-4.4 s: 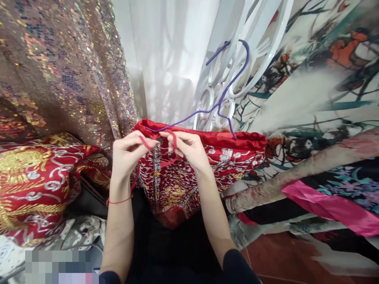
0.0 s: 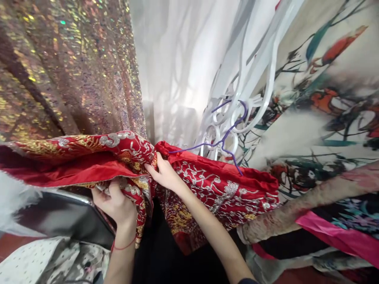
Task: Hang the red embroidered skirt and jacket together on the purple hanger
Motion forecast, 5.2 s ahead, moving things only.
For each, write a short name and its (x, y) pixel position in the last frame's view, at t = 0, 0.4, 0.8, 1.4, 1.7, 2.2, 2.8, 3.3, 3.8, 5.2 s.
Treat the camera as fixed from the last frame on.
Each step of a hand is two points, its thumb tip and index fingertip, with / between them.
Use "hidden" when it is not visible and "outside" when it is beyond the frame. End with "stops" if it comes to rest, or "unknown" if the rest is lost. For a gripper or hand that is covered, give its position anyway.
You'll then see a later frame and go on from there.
red embroidered skirt: (208, 197) (208, 197) (208, 197) (205, 223) (202, 218) (199, 206) stops
red and gold embroidered jacket: (104, 166) (117, 172) (136, 158) (127, 167) (125, 167) (133, 172) (137, 168) (137, 170) (139, 164) (140, 169)
left hand: (116, 176)/(112, 174) (111, 182)/(116, 186) (128, 138)/(104, 136) (130, 126)/(118, 124) (136, 126)/(127, 127) (145, 137)/(138, 140) (146, 143)/(150, 140) (166, 149)/(151, 146) (175, 143)/(168, 146) (151, 152)/(145, 157)
right hand: (147, 164)/(147, 155) (139, 178)/(151, 157) (153, 146)/(149, 140) (157, 158)/(168, 157) (161, 163)/(168, 170) (171, 146)/(176, 142) (186, 125)/(182, 123) (228, 148)/(224, 152) (209, 187)/(212, 183) (210, 171)/(208, 174)

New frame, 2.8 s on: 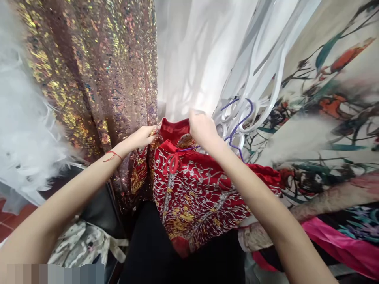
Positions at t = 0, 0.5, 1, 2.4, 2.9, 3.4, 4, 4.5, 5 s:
red and gold embroidered jacket: (145, 158) (145, 159) (149, 151) (149, 157) (180, 137) (172, 154) (185, 160) (188, 155) (183, 151)
left hand: (156, 136)/(160, 134) (174, 141)/(160, 137) (183, 134)/(176, 137) (159, 145)/(154, 148) (166, 127)/(163, 121) (145, 153)/(135, 158) (174, 172)/(168, 177) (183, 171)/(181, 174) (155, 149)/(155, 158)
right hand: (194, 121)/(190, 119) (231, 142)/(228, 147) (210, 176)/(214, 176) (213, 165)/(211, 169) (232, 153)/(235, 162) (243, 156)/(250, 168) (264, 161)/(268, 174) (256, 169)/(266, 179) (255, 159)/(250, 162)

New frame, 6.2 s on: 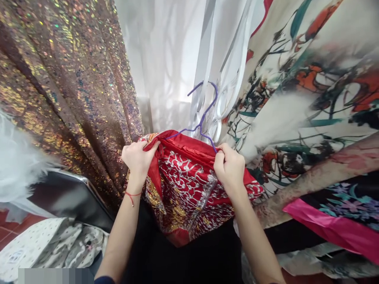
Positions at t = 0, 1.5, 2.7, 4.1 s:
red embroidered skirt: (192, 185) (194, 193) stops
red and gold embroidered jacket: (157, 158) (167, 167) (170, 168) (173, 173)
left hand: (156, 141)/(148, 149) (228, 141)/(222, 146) (225, 152)/(230, 152) (230, 237)/(243, 225)
right hand: (220, 153)/(214, 157) (241, 164)/(244, 164) (267, 179)/(267, 175) (259, 239)/(254, 243)

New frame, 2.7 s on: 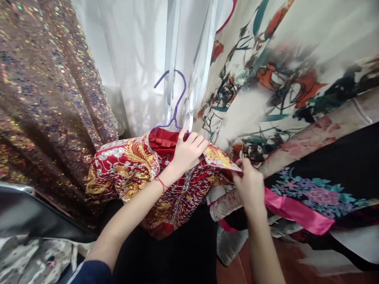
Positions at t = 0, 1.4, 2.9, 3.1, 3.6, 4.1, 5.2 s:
red and gold embroidered jacket: (145, 166) (148, 171) (148, 170) (148, 168) (180, 180) (178, 177) (173, 181)
left hand: (199, 146)/(203, 146) (204, 225)/(214, 213) (188, 188)/(195, 186) (182, 239)/(188, 211) (168, 207)/(171, 206) (161, 198)/(163, 195) (160, 191)/(162, 192)
right hand: (234, 170)/(234, 166) (225, 225)/(222, 229) (200, 223)/(205, 244) (185, 222)/(188, 224) (241, 170)/(218, 167) (241, 174)/(241, 183) (235, 217)/(234, 223)

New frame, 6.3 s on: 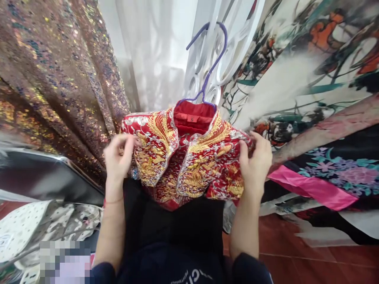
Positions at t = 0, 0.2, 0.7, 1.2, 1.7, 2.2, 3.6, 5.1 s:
red and gold embroidered jacket: (187, 154) (184, 153) (185, 145) (185, 151) (183, 145) stops
left hand: (129, 139)/(134, 140) (139, 121)/(137, 115) (135, 118)/(137, 113) (137, 123)/(130, 125) (142, 135)/(122, 121) (166, 164)/(163, 169) (162, 184)/(161, 185) (178, 196)/(174, 201)
right hand: (243, 142)/(248, 133) (223, 140)/(232, 126) (242, 122)/(234, 122) (221, 148)/(229, 145) (224, 133)/(240, 125) (185, 167)/(188, 175) unknown

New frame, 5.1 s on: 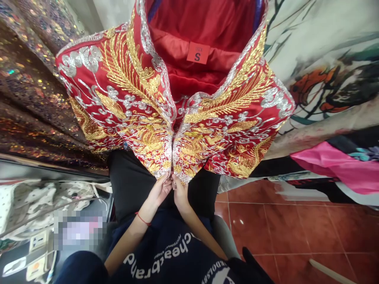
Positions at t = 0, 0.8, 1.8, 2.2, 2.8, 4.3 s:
left hand: (170, 173)/(166, 178) (171, 174)/(167, 181) (165, 172)/(164, 170) (166, 173)/(163, 168) (168, 167)/(165, 162) (168, 177)/(165, 174)
right hand: (174, 175)/(176, 177) (173, 175)/(175, 169) (168, 175)/(169, 176) (168, 174)/(169, 176) (177, 172)/(172, 181) (169, 171)/(171, 179)

